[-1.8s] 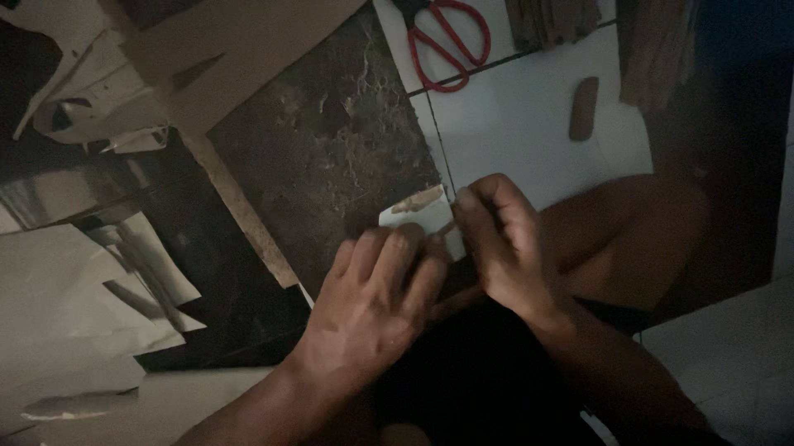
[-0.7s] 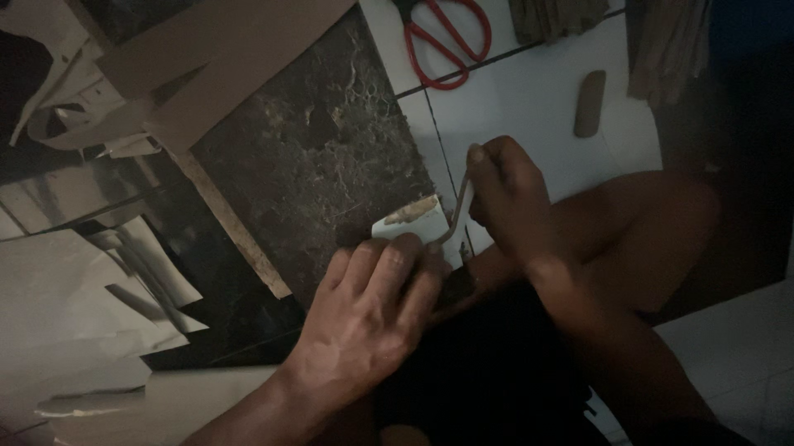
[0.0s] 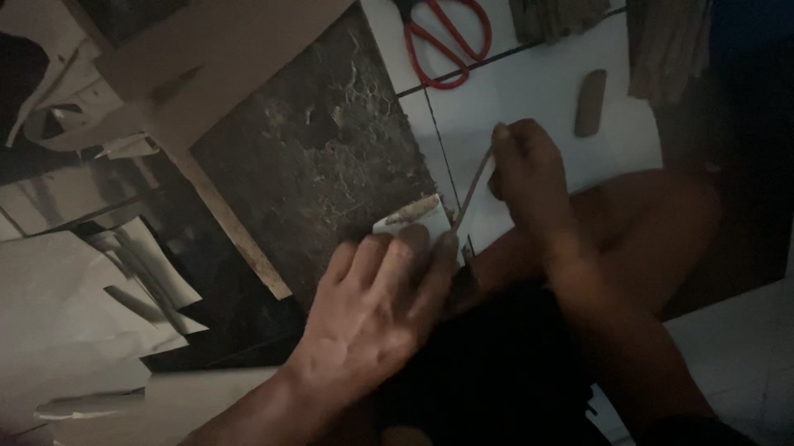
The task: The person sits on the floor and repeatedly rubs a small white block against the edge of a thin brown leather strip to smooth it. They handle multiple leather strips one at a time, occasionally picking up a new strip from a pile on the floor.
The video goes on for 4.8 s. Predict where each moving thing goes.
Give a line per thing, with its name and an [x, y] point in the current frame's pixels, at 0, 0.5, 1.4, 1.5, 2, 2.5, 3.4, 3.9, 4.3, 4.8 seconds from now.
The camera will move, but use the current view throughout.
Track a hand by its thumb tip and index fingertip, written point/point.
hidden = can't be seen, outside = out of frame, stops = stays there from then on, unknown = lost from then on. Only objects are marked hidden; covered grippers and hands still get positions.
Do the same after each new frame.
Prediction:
thin brown leather strip with pale backing: [471, 192] [453, 221] [421, 269] [422, 267] [427, 273] [446, 259] [448, 247] [453, 242] [454, 237] [455, 231]
left hand: [419, 280]/[445, 243] [437, 260]/[444, 209] [383, 293]/[403, 249] [383, 293]/[406, 251] [387, 301]/[416, 262] [457, 309]/[432, 252] [407, 305]/[428, 272] [407, 312]/[427, 275] [406, 304]/[427, 269] [421, 304]/[430, 277]
right hand: [500, 132]/[497, 149] [577, 271]/[567, 258] [464, 244]/[436, 231] [462, 245]/[441, 232] [451, 252]/[448, 247] [456, 219]/[452, 224] [469, 198]/[462, 211] [468, 178]/[465, 189] [468, 166]/[463, 183] [463, 158]/[460, 175]

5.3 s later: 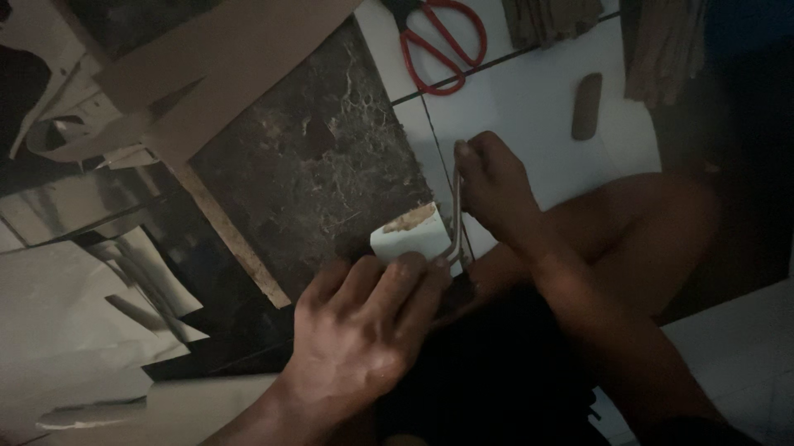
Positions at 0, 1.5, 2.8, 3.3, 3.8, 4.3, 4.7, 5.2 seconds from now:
thin brown leather strip with pale backing: [254, 77] [365, 207] [435, 237] [439, 236] [452, 230] [456, 221] [459, 211] [477, 185]
left hand: [423, 286]/[431, 268] [312, 278]/[331, 231] [438, 312]/[428, 256] [428, 289]/[424, 254] [414, 277]/[429, 250] [415, 278]/[428, 254] [418, 275]/[429, 252] [433, 301]/[437, 252]
right hand: [458, 145]/[460, 163] [531, 96]/[526, 94] [456, 224]/[449, 222] [458, 204]/[453, 219] [469, 179]/[464, 197] [473, 156]/[470, 174] [482, 138]/[477, 160] [529, 125]/[517, 146]

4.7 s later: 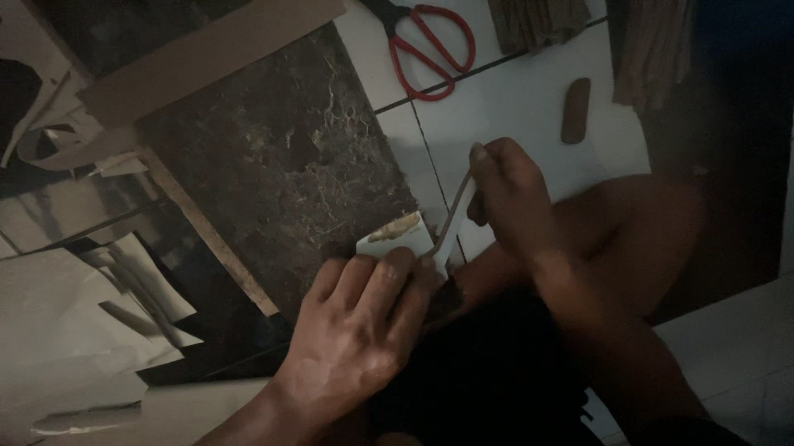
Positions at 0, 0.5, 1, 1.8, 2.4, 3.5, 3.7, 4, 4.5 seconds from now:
thin brown leather strip with pale backing: [453, 219] [473, 198] [374, 241] [415, 284] [420, 281] [433, 261] [437, 257] [442, 251] [445, 244]
left hand: [411, 290]/[422, 268] [426, 316]/[430, 268] [378, 260]/[381, 216] [387, 310]/[405, 265] [386, 314]/[411, 278] [421, 329]/[415, 282] [413, 326]/[416, 285] [415, 324]/[414, 289] [407, 317]/[417, 286]
right hand: [476, 149]/[471, 170] [523, 135]/[511, 155] [448, 331]/[441, 312] [447, 265]/[430, 247] [455, 267]/[439, 259] [451, 216]/[446, 228] [456, 210]/[452, 219] [457, 196]/[454, 208] [457, 175]/[456, 195]

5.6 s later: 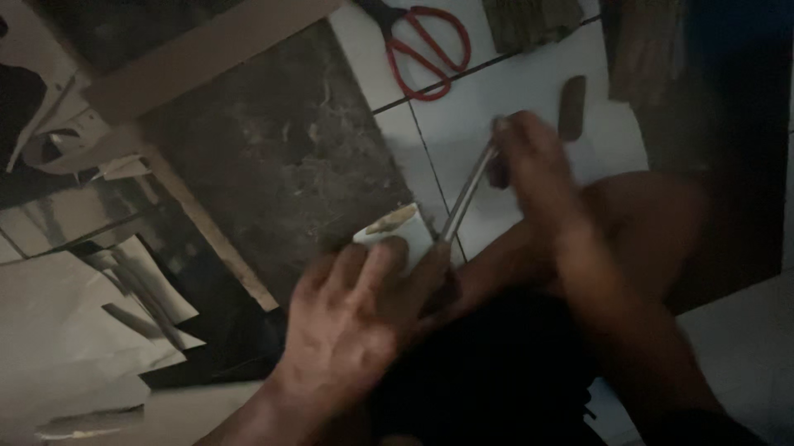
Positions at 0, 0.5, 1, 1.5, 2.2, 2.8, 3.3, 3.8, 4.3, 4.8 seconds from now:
thin brown leather strip with pale backing: [216, 52] [216, 52] [257, 37] [349, 274] [393, 268] [424, 250] [417, 248] [432, 243] [439, 230] [441, 219]
left hand: [412, 294]/[433, 253] [217, 126]/[198, 51] [212, 101]/[198, 58] [337, 349]/[348, 289] [379, 297]/[393, 249] [428, 300]/[409, 261] [426, 309]/[405, 268] [418, 305]/[411, 267] [406, 300]/[410, 267] [414, 288]/[413, 267]
right hand: [501, 120]/[495, 139] [562, 10]/outside [545, 94]/[537, 93] [453, 259]/[436, 232] [448, 249]/[418, 235] [447, 229]/[440, 226] [442, 217]/[436, 227] [453, 197]/[450, 209] [460, 171]/[460, 185] [465, 152]/[465, 171]

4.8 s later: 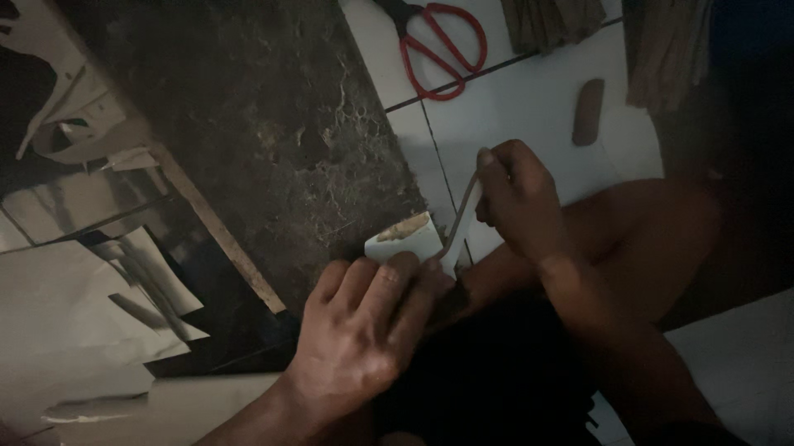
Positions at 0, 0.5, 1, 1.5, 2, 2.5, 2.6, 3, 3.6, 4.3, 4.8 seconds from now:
thin brown leather strip with pale backing: [458, 222] [477, 197] [376, 245] [411, 294] [419, 300] [420, 293] [424, 294] [440, 277] [438, 266] [444, 266] [449, 260]
left hand: [432, 293]/[431, 272] [431, 313]/[437, 261] [360, 240]/[381, 209] [371, 338]/[392, 275] [390, 325]/[411, 283] [389, 326]/[408, 293] [389, 324]/[409, 293] [449, 326]/[430, 281] [415, 328]/[422, 284] [412, 319]/[421, 287] [412, 323]/[421, 292]
right hand: [482, 153]/[481, 172] [524, 131]/[516, 143] [457, 362]/[452, 338] [446, 283]/[424, 257] [457, 278]/[434, 267] [442, 289]/[434, 276] [450, 290]/[439, 274] [457, 248]/[452, 244] [461, 235]/[455, 245] [462, 220]/[456, 235] [467, 203]/[465, 214]

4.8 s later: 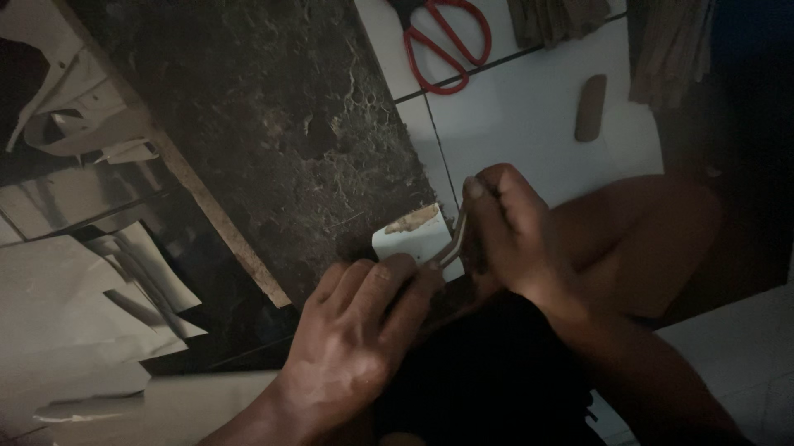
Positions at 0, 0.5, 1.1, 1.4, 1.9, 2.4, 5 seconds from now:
thin brown leather strip with pale backing: [454, 243] [458, 234] [459, 228] [460, 222] [462, 214] [592, 97] hidden
left hand: [418, 305]/[427, 273] [416, 304]/[429, 273] [419, 306]/[430, 277] [415, 302]/[429, 280] [430, 301]/[441, 272] [422, 319]/[459, 268] unknown
right hand: [471, 187]/[468, 198] [473, 167]/[470, 183] [472, 155]/[468, 171] [471, 149]/[470, 169] [476, 144]/[474, 163] [701, 54]/[698, 60] outside

